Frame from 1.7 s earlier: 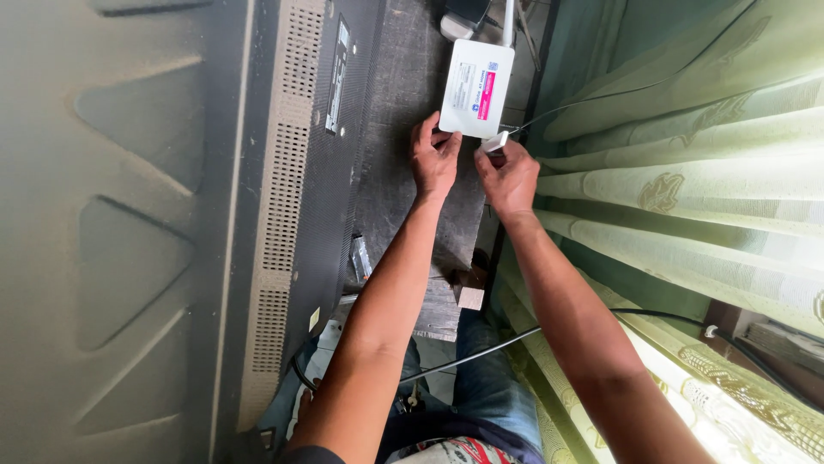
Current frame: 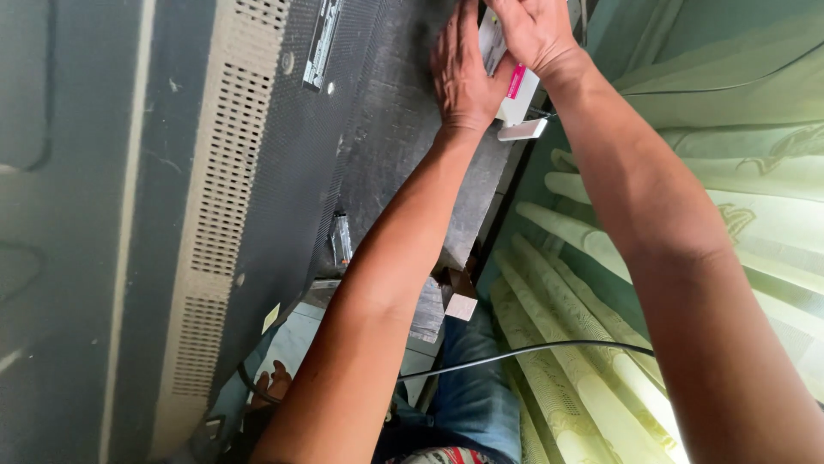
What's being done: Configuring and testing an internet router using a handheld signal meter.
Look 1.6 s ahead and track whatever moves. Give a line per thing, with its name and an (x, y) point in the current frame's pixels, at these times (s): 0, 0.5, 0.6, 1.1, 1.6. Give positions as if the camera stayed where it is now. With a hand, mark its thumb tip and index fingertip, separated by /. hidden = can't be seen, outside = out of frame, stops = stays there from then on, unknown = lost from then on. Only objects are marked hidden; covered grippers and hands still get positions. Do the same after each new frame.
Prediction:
white router with antennas and pink label: (511, 67) (514, 66) (515, 63) (527, 56) (527, 56)
left hand: (518, 48)/outside (525, 49)/outside (526, 46)/outside (491, 81)/(450, 37) (423, 326)/(412, 296)

